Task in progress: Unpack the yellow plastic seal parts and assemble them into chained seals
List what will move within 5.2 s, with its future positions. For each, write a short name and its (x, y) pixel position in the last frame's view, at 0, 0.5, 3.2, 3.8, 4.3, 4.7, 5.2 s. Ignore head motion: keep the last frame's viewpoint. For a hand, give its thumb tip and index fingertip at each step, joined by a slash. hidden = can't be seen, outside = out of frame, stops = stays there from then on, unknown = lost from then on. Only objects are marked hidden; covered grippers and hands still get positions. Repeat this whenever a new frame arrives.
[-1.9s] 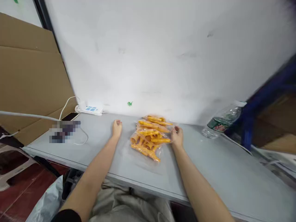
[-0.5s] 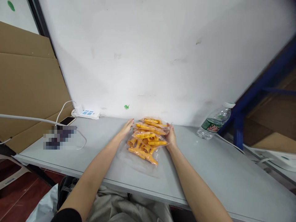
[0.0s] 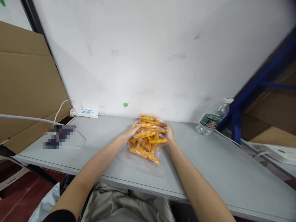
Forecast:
clear bag of yellow seal parts: (150, 120) (155, 119) (136, 122) (136, 117) (126, 121) (127, 131) (129, 132)
clear bag of yellow seal parts: (151, 126) (163, 127) (173, 127) stops
clear bag of yellow seal parts: (150, 136) (171, 138) (189, 138) stops
clear bag of yellow seal parts: (145, 152) (172, 155) (196, 156) stops
left hand: (141, 124)/(140, 121) (162, 131)/(155, 122) (129, 120)/(129, 121) (134, 120)/(131, 120) (117, 114)/(118, 117) (124, 133)/(121, 140) (121, 128)/(119, 130)

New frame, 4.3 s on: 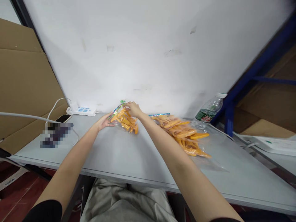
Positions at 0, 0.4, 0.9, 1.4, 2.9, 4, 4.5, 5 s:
clear bag of yellow seal parts: (124, 118) (124, 128) (126, 129) (130, 121) (135, 92) (135, 120) (135, 119) (133, 121)
left hand: (114, 111)/(116, 115) (122, 130)/(119, 137) (119, 125)/(117, 127) (125, 120)/(125, 121) (119, 86)/(116, 90) (125, 119)/(121, 124) (126, 120)/(123, 125) (121, 116)/(120, 122)
right hand: (126, 109)/(122, 108) (120, 119)/(114, 115) (131, 126)/(133, 130) (137, 125)/(139, 126) (153, 89)/(154, 83) (143, 120)/(144, 123) (147, 117)/(146, 121) (147, 118)/(146, 121)

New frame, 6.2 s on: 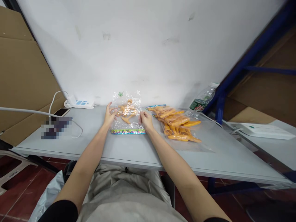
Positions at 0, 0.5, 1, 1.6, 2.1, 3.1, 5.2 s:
clear bag of yellow seal parts: (127, 114) (127, 113) (139, 102) (84, 98) (83, 101) (82, 104) (84, 105)
clear bag of yellow seal parts: (164, 112) (164, 112) (164, 112) (164, 112) (164, 112) (164, 112) (155, 109)
left hand: (117, 109)/(112, 102) (116, 111)/(112, 100) (130, 123)/(141, 114) (85, 111)/(89, 102) (87, 113)/(86, 108) (93, 112)/(90, 106) (126, 114)/(129, 110)
right hand: (139, 109)/(139, 115) (139, 109)/(136, 110) (150, 106)/(148, 106) (137, 112)/(137, 111) (137, 115)/(136, 114) (136, 115)/(136, 115) (156, 106)/(149, 109)

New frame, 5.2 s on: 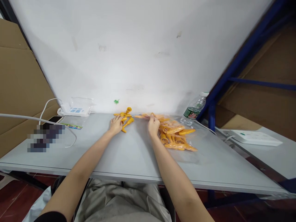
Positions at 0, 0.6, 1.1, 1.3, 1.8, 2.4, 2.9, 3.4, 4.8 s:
clear bag of yellow seal parts: (150, 118) (137, 115) (134, 117) (131, 116) (134, 115) (132, 106) (127, 102) (124, 117) (125, 122)
right hand: (152, 115)/(145, 117) (150, 112)/(151, 117) (146, 108)/(146, 113) (142, 111)/(141, 112) (142, 113)/(144, 111) (141, 96)/(143, 93) (135, 105)/(139, 92) (134, 118)/(134, 113) (136, 115)/(135, 120)

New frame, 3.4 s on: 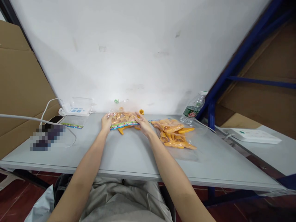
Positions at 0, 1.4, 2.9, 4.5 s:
clear bag of yellow seal parts: (124, 117) (125, 121) (104, 97) (81, 109)
left hand: (114, 111)/(113, 116) (114, 112)/(113, 118) (97, 113)/(102, 104) (86, 121)/(85, 115)
right hand: (134, 117)/(134, 112) (136, 114)/(135, 119) (143, 113)/(142, 114) (135, 118)/(135, 123)

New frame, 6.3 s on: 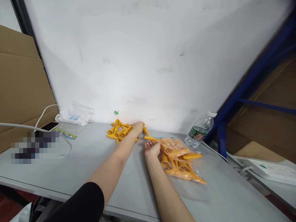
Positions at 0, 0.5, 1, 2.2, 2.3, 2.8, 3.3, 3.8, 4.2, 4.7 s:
clear bag of yellow seal parts: (176, 150) (176, 150) (176, 150) (172, 148) (168, 146) (145, 133) (122, 133) (119, 133) (123, 132) (124, 132)
bunch of yellow plastic seal parts: hidden (125, 132) (124, 135) (122, 138) (121, 138) (118, 147) stops
right hand: (160, 140)/(153, 142) (152, 140)/(151, 141) (153, 140)/(152, 140) (158, 140)/(154, 139) unknown

